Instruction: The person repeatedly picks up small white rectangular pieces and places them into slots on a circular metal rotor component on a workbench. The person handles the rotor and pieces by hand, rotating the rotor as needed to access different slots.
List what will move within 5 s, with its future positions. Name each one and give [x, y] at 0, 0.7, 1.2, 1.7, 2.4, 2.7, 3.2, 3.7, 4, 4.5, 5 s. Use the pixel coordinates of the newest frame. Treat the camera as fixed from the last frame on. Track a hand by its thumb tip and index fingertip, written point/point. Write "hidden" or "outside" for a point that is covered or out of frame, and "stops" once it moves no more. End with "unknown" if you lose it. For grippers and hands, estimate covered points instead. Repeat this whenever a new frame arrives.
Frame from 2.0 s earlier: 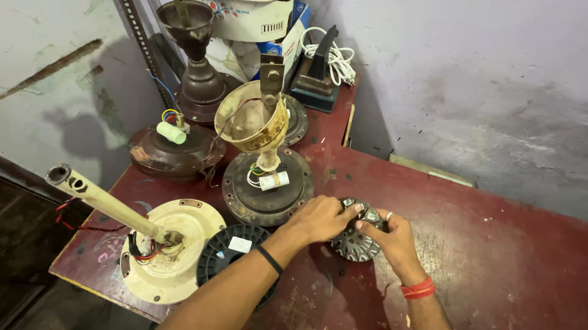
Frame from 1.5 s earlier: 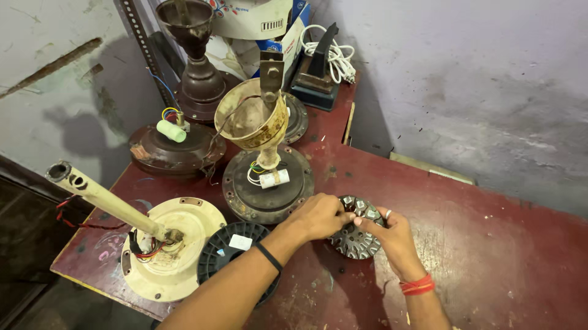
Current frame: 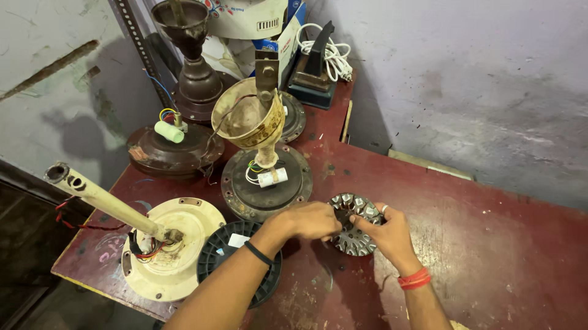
left hand: [337, 229]/[324, 238] [330, 238]/[326, 238] [328, 240]/[314, 247] [344, 213]/[334, 218] [332, 217]/[339, 215] [336, 219]/[336, 215] [333, 222]/[333, 220] [333, 236]/[326, 238] [328, 230]/[329, 238] [282, 229]/[282, 224] [281, 300]/[279, 228]
right hand: [354, 218]/[359, 215] [354, 217]/[364, 193] [350, 217]/[365, 187] [353, 217]/[362, 192] [352, 211]/[366, 190] [357, 214]/[367, 192] [354, 216]/[361, 195] [344, 229]/[343, 208] [348, 226]/[346, 218] [345, 224]/[347, 217] [343, 229]/[346, 218]

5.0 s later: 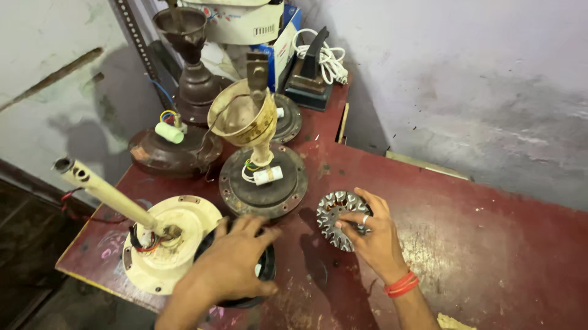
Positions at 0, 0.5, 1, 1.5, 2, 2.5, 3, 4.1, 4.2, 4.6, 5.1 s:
left hand: [277, 292]/[275, 223] [258, 313]/[270, 221] [251, 313]/[282, 247] [322, 245]/[321, 245] [342, 185]/[343, 198] [344, 179]/[345, 184] [343, 184]/[341, 184] [342, 196]/[341, 193] [342, 199]/[341, 196] [343, 203]/[338, 202] [333, 209]/[334, 208]
right hand: [338, 225]/[341, 214] [340, 228]/[342, 218] [340, 227]/[342, 217] [348, 228]/[344, 215] [351, 217]/[364, 192] [350, 209]/[352, 188] [349, 207]/[356, 181] [352, 211]/[351, 194] [353, 212]/[351, 196] [351, 215]/[350, 208] [352, 211]/[351, 206]

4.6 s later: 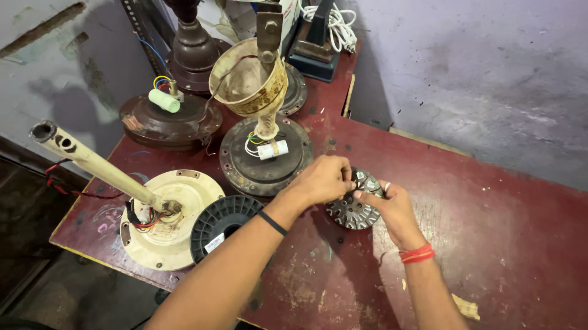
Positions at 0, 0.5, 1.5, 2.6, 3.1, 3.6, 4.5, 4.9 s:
left hand: [351, 184]/[346, 183] [341, 190]/[341, 189] [333, 213]/[337, 208] [344, 193]/[337, 205] [337, 202]/[334, 212] [336, 215]/[332, 227] [309, 203]/[308, 175] [272, 282]/[236, 200]
right hand: [357, 196]/[356, 189] [358, 192]/[358, 187] [355, 192]/[360, 186] [357, 190]/[361, 190] [357, 190]/[361, 191] [358, 194]/[371, 170] [351, 205]/[353, 197] [346, 209]/[350, 201]

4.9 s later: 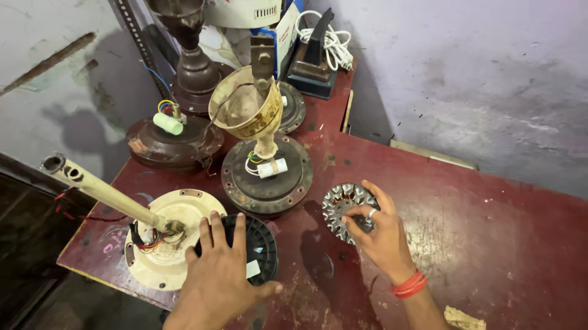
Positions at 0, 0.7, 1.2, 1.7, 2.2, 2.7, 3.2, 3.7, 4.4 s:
left hand: [274, 296]/[237, 215] [276, 304]/[260, 216] [248, 310]/[279, 233] [343, 195]/[341, 192] [355, 182]/[348, 184] [350, 172]/[346, 174] [348, 183]/[348, 179] [349, 188]/[345, 187] [344, 195]/[344, 198]
right hand: [345, 221]/[349, 213] [357, 210]/[358, 205] [362, 211]/[364, 204] [367, 207]/[366, 199] [361, 203]/[371, 191] [363, 203]/[362, 181] [360, 201]/[366, 178] [360, 202]/[365, 185] [356, 207]/[357, 200]

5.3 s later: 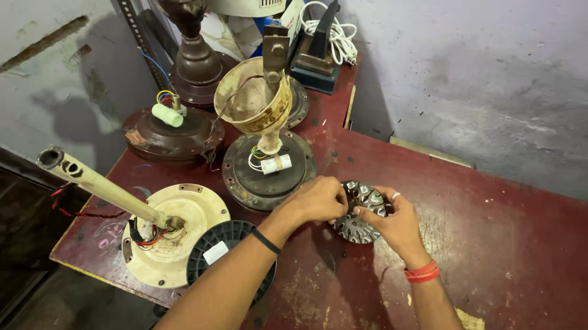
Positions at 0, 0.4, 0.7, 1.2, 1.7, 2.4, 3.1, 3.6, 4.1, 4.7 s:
left hand: [340, 209]/[341, 215] [337, 210]/[336, 215] [334, 212]/[335, 216] [345, 208]/[342, 207] [339, 216]/[337, 219] [324, 226]/[325, 231] [319, 232]/[319, 238] [345, 220]/[333, 216] [338, 224]/[330, 228] [330, 218]/[332, 228]
right hand: [358, 209]/[367, 192] [358, 207]/[364, 201] [362, 199]/[364, 195] [357, 201]/[361, 200] [357, 202]/[363, 204] [359, 204]/[365, 194] [359, 203]/[370, 205] [362, 203]/[370, 201] [363, 209]/[382, 179] [353, 215]/[354, 207]

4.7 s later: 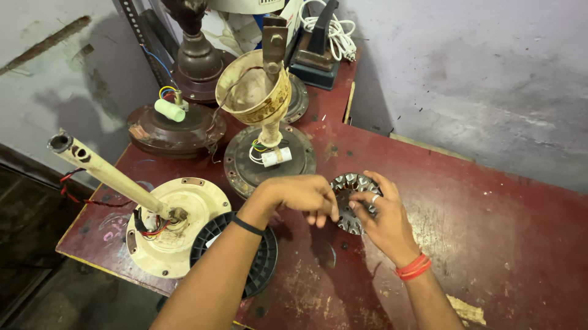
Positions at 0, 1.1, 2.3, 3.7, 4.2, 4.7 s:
black ribbed plastic spool: [233, 255] [235, 255] [235, 254] [226, 266] stops
left hand: [330, 209]/[332, 218] [279, 256]/[240, 186] [262, 312]/[280, 212] [331, 208]/[321, 202] [326, 189]/[326, 201] [351, 175]/[345, 183]
right hand: [353, 205]/[353, 198] [344, 201]/[349, 183] [295, 230]/[293, 193] [350, 207]/[348, 196] [356, 193]/[358, 186] [366, 196]/[374, 170]

